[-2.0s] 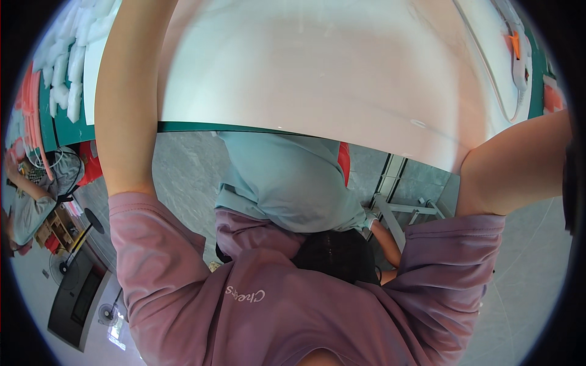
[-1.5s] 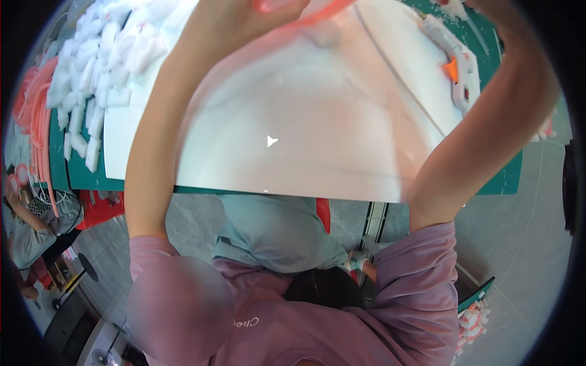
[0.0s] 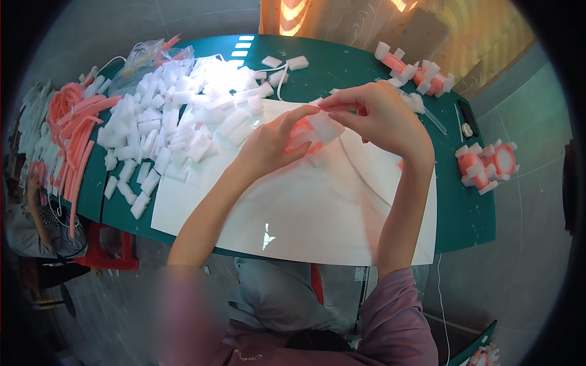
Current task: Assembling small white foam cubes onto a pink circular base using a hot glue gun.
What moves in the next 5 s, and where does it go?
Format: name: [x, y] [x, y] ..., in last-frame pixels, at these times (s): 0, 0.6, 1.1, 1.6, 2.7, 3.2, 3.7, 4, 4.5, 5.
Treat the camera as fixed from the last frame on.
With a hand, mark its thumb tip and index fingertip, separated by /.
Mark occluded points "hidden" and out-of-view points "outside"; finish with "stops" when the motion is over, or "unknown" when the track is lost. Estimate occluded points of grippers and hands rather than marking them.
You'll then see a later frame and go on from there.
pink foam ring with white blocks attached: [311, 132] [309, 133] [313, 131] [309, 132] [312, 131] [312, 130] [312, 128] [313, 124] [458, 149] [474, 221]
left hand: [308, 148]/[312, 108] [307, 149]/[315, 108] [307, 146]/[310, 104] [307, 146]/[310, 105] [307, 144]/[310, 105] [306, 143]/[309, 104] [305, 144]/[303, 103] [303, 143]/[300, 93] [257, 184]/[263, 129] [203, 236]/[198, 200]
right hand: [337, 114]/[332, 108] [344, 118]/[333, 108] [339, 115]/[327, 106] [338, 119]/[327, 109] [334, 115]/[326, 102] [329, 112]/[324, 103] [343, 117]/[334, 93] [331, 126]/[326, 111] [464, 166]/[460, 160] [478, 226]/[476, 230]

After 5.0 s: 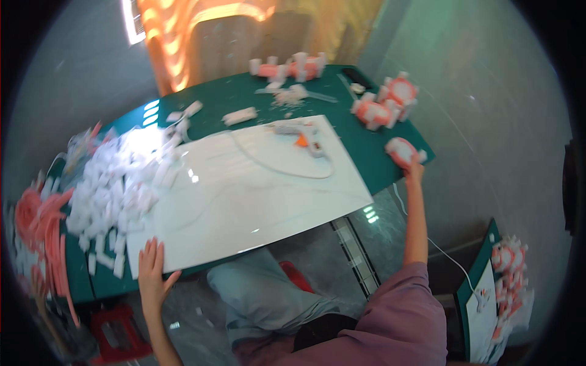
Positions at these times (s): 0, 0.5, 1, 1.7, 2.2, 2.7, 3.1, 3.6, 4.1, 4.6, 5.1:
pink foam ring with white center: hidden [72, 269] [72, 269] [72, 269] [72, 269] [72, 269] [72, 269] [72, 269] [72, 269] [71, 265] [122, 155]
left hand: [176, 273]/[159, 244] [189, 278]/[159, 246] [190, 278]/[166, 256] [182, 276]/[162, 257] [182, 277]/[161, 258] [202, 208]/[203, 202] [194, 171]/[192, 162] [192, 174]/[190, 158] [77, 241]/[61, 234] [79, 259]/[54, 259] [157, 163]/[115, 140]
right hand: [410, 155]/[412, 160] [354, 177]/[358, 165] [350, 179]/[354, 167] [344, 180]/[351, 170] [347, 180]/[351, 170] [261, 172]/[255, 162] [220, 207]/[213, 204] [217, 212]/[207, 206] [217, 213]/[206, 207] [217, 212]/[205, 206] [210, 195]/[199, 184]

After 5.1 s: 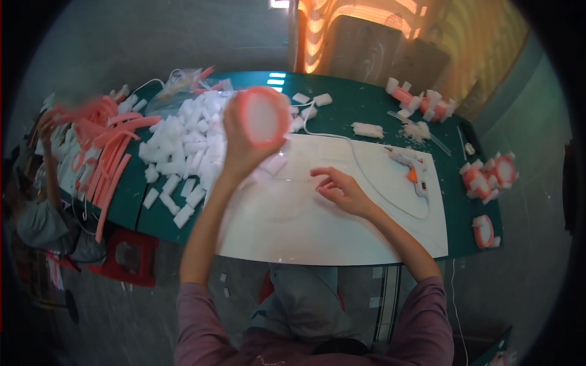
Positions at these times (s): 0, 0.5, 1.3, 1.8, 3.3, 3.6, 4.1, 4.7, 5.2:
pink foam ring with white center: [263, 119] [315, 156] [326, 169] [330, 178] [318, 159] [316, 159] [307, 160] stops
hot glue gun with orange trigger: [414, 167] [414, 167] [414, 167] [414, 167] [381, 133] [376, 134] [386, 128] [347, 133] [338, 141]
left hand: [282, 139]/[247, 95] [326, 181]/[311, 133] [317, 166]/[317, 142] [324, 172]/[317, 153] [313, 166]/[306, 148] [313, 165]/[305, 149] [305, 158]/[294, 143] [348, 177]/[347, 170] [348, 165]/[356, 173]
right hand: [319, 195]/[313, 179] [324, 175]/[325, 163] [345, 173]/[345, 153] [395, 152]/[395, 141] [378, 155]/[401, 138] [372, 156]/[395, 137] [379, 150]/[401, 141] [358, 152]/[360, 148] [408, 142]/[406, 146]

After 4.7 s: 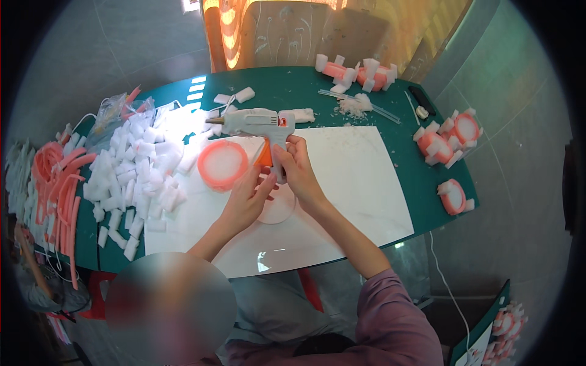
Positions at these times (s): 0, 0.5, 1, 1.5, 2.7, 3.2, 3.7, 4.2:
hot glue gun with orange trigger: [265, 126] [257, 137] [276, 143] [281, 142] [281, 139] [283, 141] [274, 136] [288, 138]
translucent glue stick: [366, 103] [366, 103] [349, 97] [369, 74] [345, 132] [349, 131] [332, 130] [337, 136]
left hand: [271, 175]/[271, 166] [269, 162]/[282, 167] [280, 171]/[296, 176] [281, 167]/[297, 174] [284, 165]/[301, 171] [289, 165]/[303, 172] [284, 157]/[298, 164] [298, 164]/[302, 176]
right hand: [274, 146]/[281, 139] [340, 118]/[341, 123] [372, 110]/[372, 105] [373, 104]/[368, 99] [367, 134]/[373, 127] [375, 134]/[380, 126] [359, 137]/[363, 129] [348, 141]/[355, 137]

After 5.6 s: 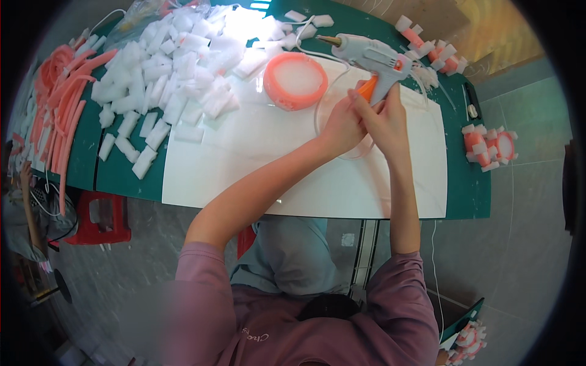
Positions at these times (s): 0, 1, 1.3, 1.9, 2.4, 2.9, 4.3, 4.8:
pink foam ring with white center: [296, 81] [293, 83] [296, 93] [319, 72] [319, 73] hidden [322, 73] [324, 72]
hot glue gun with orange trigger: [377, 60] [427, 66] [407, 60] [391, 62] stops
translucent glue stick: [419, 82] [465, 106] [459, 94] [467, 83] [461, 81] [459, 79] [455, 74] [461, 77]
left hand: [382, 110]/[383, 94] [300, 80]/[282, 51] [311, 87]/[289, 55] [319, 81]/[309, 56] [320, 82]/[308, 57] unknown
right hand: [353, 92]/[373, 78] [398, 73]/[424, 78] [383, 77]/[411, 75] [381, 89]/[407, 76] [386, 92]/[401, 77] [390, 92]/[403, 77] [380, 88]/[400, 72] [391, 90]/[405, 71]

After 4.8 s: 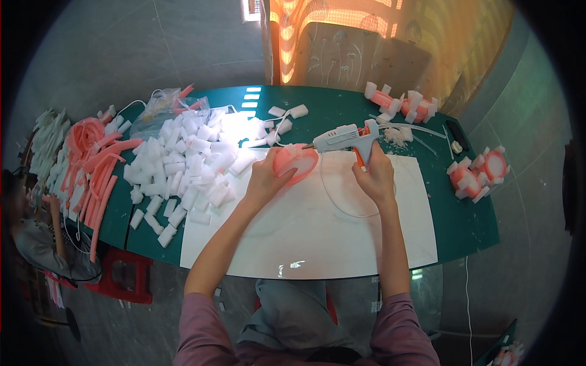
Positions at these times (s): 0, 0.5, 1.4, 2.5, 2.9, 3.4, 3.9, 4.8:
pink foam ring with white center: [297, 163] [299, 161] [315, 160] [299, 166] [297, 169] [298, 171] [298, 170] [306, 176]
hot glue gun with orange trigger: [353, 139] [378, 148] [381, 165] stops
translucent glue stick: [414, 127] [419, 153] [427, 176] stops
small white foam block: hidden hidden hidden [313, 153] [310, 157] [311, 158] [313, 161] [317, 170]
right hand: [355, 164]/[364, 143] [372, 162]/[387, 158] [211, 189]/[202, 180] [328, 155]/[324, 151] [321, 159]/[319, 157] [320, 164]/[320, 161] [325, 160]/[324, 153] [328, 176]/[321, 164]

